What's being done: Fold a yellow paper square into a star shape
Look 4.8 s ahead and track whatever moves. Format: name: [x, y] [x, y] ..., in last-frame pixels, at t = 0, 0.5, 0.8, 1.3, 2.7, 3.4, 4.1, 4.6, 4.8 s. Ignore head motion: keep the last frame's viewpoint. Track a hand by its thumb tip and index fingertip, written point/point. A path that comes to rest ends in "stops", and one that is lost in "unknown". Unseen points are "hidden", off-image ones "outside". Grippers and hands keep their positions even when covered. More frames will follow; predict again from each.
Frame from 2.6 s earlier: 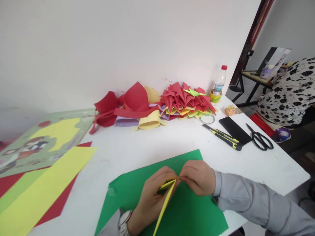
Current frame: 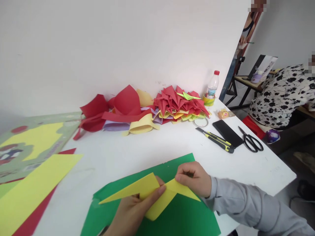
folded yellow paper star: [155, 194] [162, 201] [163, 200] [161, 200] [161, 202] [164, 207] [169, 214] stops
left hand: [164, 186]/[163, 188] [171, 187]/[167, 193] [170, 187]/[163, 195] [169, 186]/[160, 199] [172, 189]/[162, 201] [174, 193]/[168, 195] [179, 197]/[168, 209] [177, 196]/[168, 206] [176, 190]/[171, 201]
right hand: [172, 179]/[180, 185] [171, 190]/[175, 193] [172, 185]/[176, 189] [171, 190]/[175, 192] [171, 191]/[176, 193] [167, 191]/[178, 192] [168, 186]/[178, 196] [166, 193]/[180, 194] [168, 184]/[177, 194]

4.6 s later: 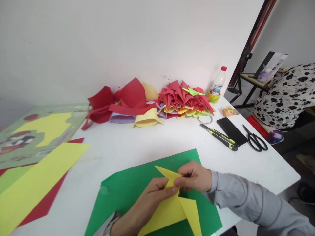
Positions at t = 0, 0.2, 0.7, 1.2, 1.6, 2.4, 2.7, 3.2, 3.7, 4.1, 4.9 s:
folded yellow paper star: [172, 205] [171, 204] [171, 205] [178, 172] [174, 167] [171, 168] [171, 172] [175, 173] [174, 180] [174, 177] [164, 184]
left hand: [182, 189]/[172, 198] [180, 183]/[175, 193] [179, 180]/[176, 194] [174, 177]/[171, 180] [163, 169]/[160, 164] [154, 161]/[149, 146] [161, 173]/[167, 164] [170, 180]/[179, 163] [173, 180]/[180, 161] [173, 179]/[180, 164] [166, 174]/[178, 172]
right hand: [171, 185]/[183, 187] [174, 177]/[181, 187] [174, 179]/[182, 185] [185, 150]/[187, 161] [179, 165]/[184, 167] [179, 157]/[190, 161] [177, 162]/[180, 160] [181, 167]/[178, 170] [177, 175]/[176, 174] [186, 173]/[178, 164] [177, 185]/[174, 175]

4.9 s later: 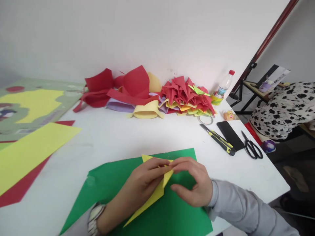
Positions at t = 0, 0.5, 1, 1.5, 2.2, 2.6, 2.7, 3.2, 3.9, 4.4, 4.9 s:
folded yellow paper star: [159, 182] [159, 172] [159, 172] [159, 171] [160, 170] [161, 171] [162, 171] [163, 170] [162, 171] [163, 170] [166, 172]
left hand: [161, 171]/[174, 170] [162, 172]/[168, 172] [160, 171]/[166, 175] [159, 170]/[166, 175] [161, 177]/[170, 178] [160, 180]/[171, 177] [159, 183]/[172, 179] [158, 185]/[164, 185] [161, 185]/[166, 181] [161, 185]/[164, 182] [161, 180]/[168, 178]
right hand: [173, 184]/[173, 173] [175, 174]/[170, 177] [174, 174]/[170, 177] [172, 175]/[168, 174] [172, 179]/[168, 179] [175, 175]/[168, 177] [175, 177]/[168, 178] [176, 175]/[166, 175] [171, 169]/[167, 166] [168, 166]/[170, 168] [171, 167]/[172, 166]

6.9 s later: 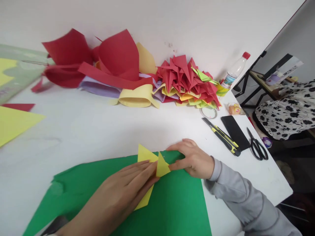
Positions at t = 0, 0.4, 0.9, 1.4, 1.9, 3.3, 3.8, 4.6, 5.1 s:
folded yellow paper star: [156, 166] [153, 165] [157, 161] [159, 160] [160, 161] [159, 163] stops
left hand: [152, 183]/[161, 169] [132, 180]/[158, 175] [157, 191]/[159, 164] [157, 189]/[160, 163] [156, 188]/[159, 165] [156, 189]/[160, 163] [160, 192]/[163, 162] [163, 195]/[163, 166] [164, 193]/[163, 166]
right hand: [178, 162]/[167, 170] [175, 176]/[161, 175] [171, 176]/[161, 177] [168, 203]/[157, 175] [162, 214]/[160, 176] [158, 210]/[160, 176] [157, 210]/[155, 172] [166, 210]/[175, 186] [170, 185]/[166, 160]

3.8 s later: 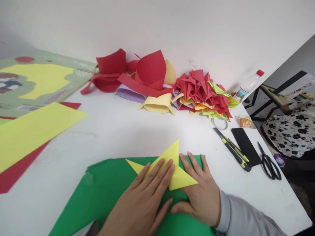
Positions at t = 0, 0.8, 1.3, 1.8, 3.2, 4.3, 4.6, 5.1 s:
folded yellow paper star: [174, 169] [172, 169] [173, 169] [172, 167] [170, 167] [168, 167] [169, 169] [171, 170]
left hand: [171, 197]/[177, 168] [174, 201]/[176, 172] [175, 199]/[176, 171] [175, 200]/[176, 172] [170, 201]/[169, 174] [163, 192]/[168, 175] [160, 190]/[166, 172] [158, 190]/[167, 175]
right hand: [167, 216]/[167, 176] [176, 217]/[184, 194] [182, 191]/[180, 165] [170, 207]/[176, 175] [172, 201]/[169, 173] [166, 199]/[166, 172] [202, 170]/[194, 165] [188, 188]/[175, 184]

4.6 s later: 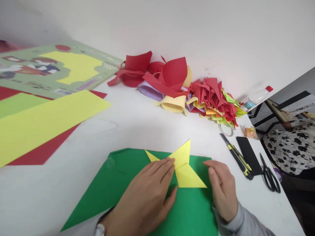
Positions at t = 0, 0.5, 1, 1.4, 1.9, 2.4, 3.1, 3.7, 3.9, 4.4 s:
left hand: [172, 183]/[177, 168] [170, 183]/[178, 171] [173, 188]/[180, 169] [175, 186]/[181, 171] [173, 182]/[179, 171] [173, 179]/[180, 169] [174, 177]/[179, 172] [169, 181]/[177, 174] [172, 184]/[179, 176] [174, 185]/[176, 179]
right hand: [211, 171]/[202, 165] [195, 187]/[183, 181] [175, 211]/[184, 178] [171, 222]/[179, 178] [180, 209]/[180, 171] [175, 208]/[177, 169] [175, 210]/[177, 171] [184, 194]/[189, 186] [183, 195]/[188, 189] [177, 202]/[178, 169]

